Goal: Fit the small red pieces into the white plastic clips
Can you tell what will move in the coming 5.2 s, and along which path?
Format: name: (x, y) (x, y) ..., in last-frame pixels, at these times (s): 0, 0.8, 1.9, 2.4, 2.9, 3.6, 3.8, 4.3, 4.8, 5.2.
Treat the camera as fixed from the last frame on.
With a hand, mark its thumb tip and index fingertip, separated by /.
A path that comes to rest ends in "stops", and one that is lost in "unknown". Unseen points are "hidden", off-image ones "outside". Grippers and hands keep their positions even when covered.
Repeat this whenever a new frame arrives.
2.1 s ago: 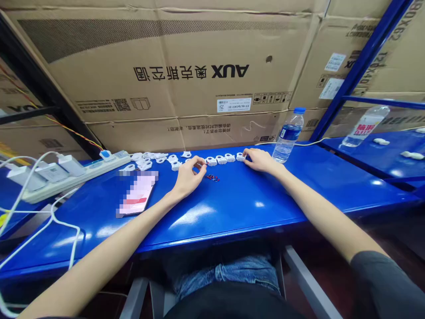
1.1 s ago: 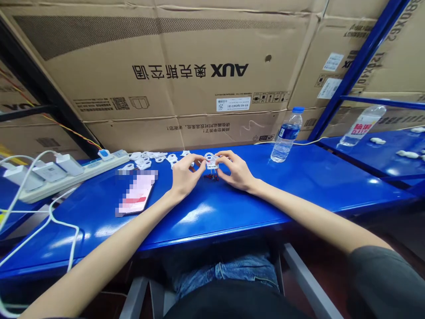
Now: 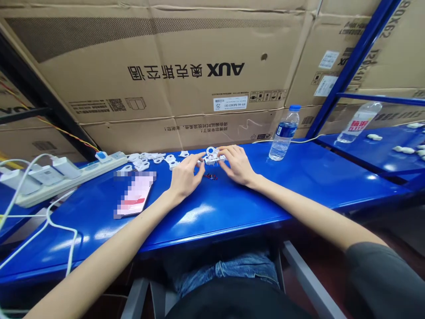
white plastic clip: (211, 155) (238, 155) hidden (239, 155) stops
white plastic clip: (228, 156) (228, 156) (219, 155) (212, 163) (212, 160) (212, 157) (213, 159) stops
left hand: (203, 164)/(207, 156) (211, 178)/(214, 178) (209, 169)/(211, 172) (206, 163)/(206, 166) (204, 169)/(206, 170) (207, 168)/(205, 166) (207, 170)/(206, 166) (205, 170)/(208, 166) (204, 167)/(206, 162) (207, 166)/(201, 160)
right hand: (219, 161)/(216, 158) (243, 157)/(241, 154) (222, 162)/(219, 154) (215, 172)/(211, 164) (217, 169)/(213, 162) (217, 169)/(214, 162) (217, 170)/(213, 163) stops

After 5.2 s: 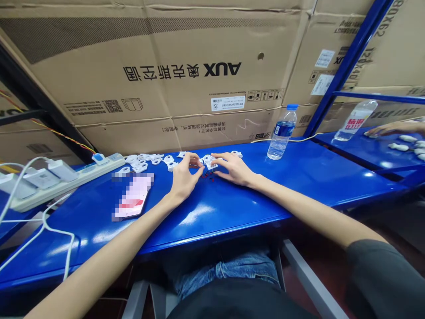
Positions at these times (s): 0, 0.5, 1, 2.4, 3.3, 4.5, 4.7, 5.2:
white plastic clip: (210, 162) (210, 163) (210, 164) (209, 166) (227, 155) hidden hidden hidden
left hand: (205, 166)/(199, 160) (202, 165)/(200, 162) (202, 165)/(197, 156) (206, 165)/(199, 158) (207, 178)/(210, 178) (209, 177)/(209, 179) (208, 178)/(210, 179) (204, 173)/(207, 174)
right hand: (216, 172)/(211, 166) (215, 172)/(210, 160) (214, 173)/(208, 160) (211, 175)/(209, 168) (228, 158)/(229, 154) (220, 166)/(218, 159) (222, 167)/(219, 162) (219, 170)/(215, 164)

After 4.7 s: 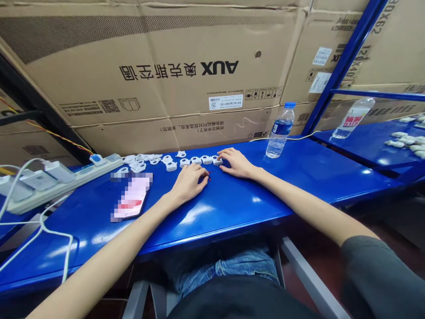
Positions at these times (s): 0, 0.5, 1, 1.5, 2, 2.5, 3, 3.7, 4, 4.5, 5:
white plastic clip: (217, 160) (212, 159) (209, 163) (208, 166) (208, 165) (207, 162) (207, 162) (214, 154) (217, 153) (217, 155) (216, 158)
left hand: (207, 177)/(208, 178) (203, 173)/(205, 173) (203, 167)/(202, 166) (202, 167)/(203, 166) (205, 165)/(199, 161) (203, 165)/(202, 164) (202, 162)/(200, 162) (204, 173)/(206, 171) (207, 178)/(208, 176) (207, 177)/(210, 172) (208, 177)/(212, 174)
right hand: (221, 166)/(217, 161) (217, 169)/(213, 163) (214, 173)/(206, 159) (212, 173)/(204, 163) (211, 174)/(205, 162) (211, 173)/(207, 158) (212, 173)/(207, 158) (216, 163)/(216, 152) (219, 161)/(219, 152) (219, 161)/(218, 155) (219, 164)/(219, 156)

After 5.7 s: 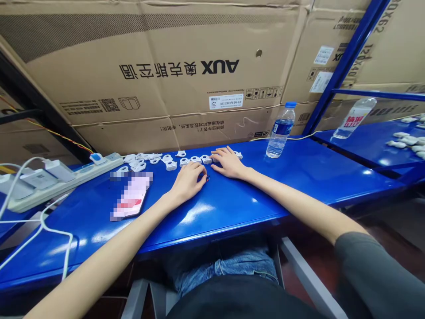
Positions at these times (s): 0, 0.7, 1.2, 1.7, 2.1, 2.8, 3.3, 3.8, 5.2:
left hand: (205, 176)/(206, 178) (205, 176)/(208, 177) (203, 165)/(203, 166) (198, 161)/(198, 159) (200, 161)/(202, 161) (200, 162)/(199, 163) (201, 162)/(196, 161) (200, 175)/(201, 174) (194, 177)/(196, 177)
right hand: (212, 166)/(209, 158) (210, 162)/(207, 161) (210, 163)/(206, 161) (210, 164)/(206, 162) (210, 165)/(205, 162) (209, 165)/(205, 164) (208, 167)/(203, 165) (211, 159)/(210, 156) (199, 165)/(197, 160)

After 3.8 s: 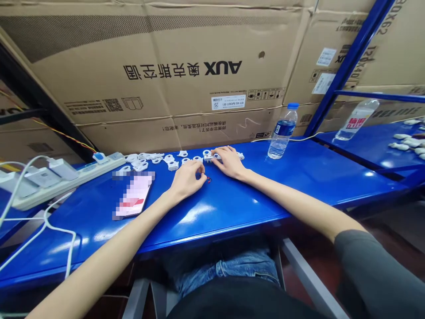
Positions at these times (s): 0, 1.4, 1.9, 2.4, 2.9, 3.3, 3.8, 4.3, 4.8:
left hand: (202, 175)/(203, 174) (196, 177)/(198, 177) (197, 177)/(201, 175) (197, 169)/(199, 170) (200, 158)/(197, 158) stops
right hand: (213, 159)/(211, 156) (201, 165)/(199, 160) (196, 162)/(195, 160) (207, 160)/(204, 158) (207, 164)/(202, 158) stops

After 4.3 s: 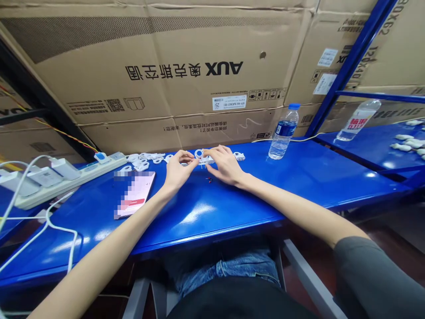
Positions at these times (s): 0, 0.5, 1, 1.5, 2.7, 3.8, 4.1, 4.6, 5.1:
white plastic clip: (186, 163) (186, 163) (186, 163) (186, 163) (185, 162) (199, 156) stops
left hand: (200, 159)/(194, 158) (200, 159)/(197, 157) (210, 177)/(208, 177) (208, 182)/(210, 185) (186, 162)/(186, 164) (192, 158)/(189, 158) (195, 159)/(193, 160) (195, 159)/(191, 160) (196, 159)/(190, 163)
right hand: (208, 163)/(202, 156) (207, 164)/(202, 158) (205, 160)/(202, 157) (202, 162)/(201, 161) (192, 164)/(189, 159) (207, 163)/(202, 161) stops

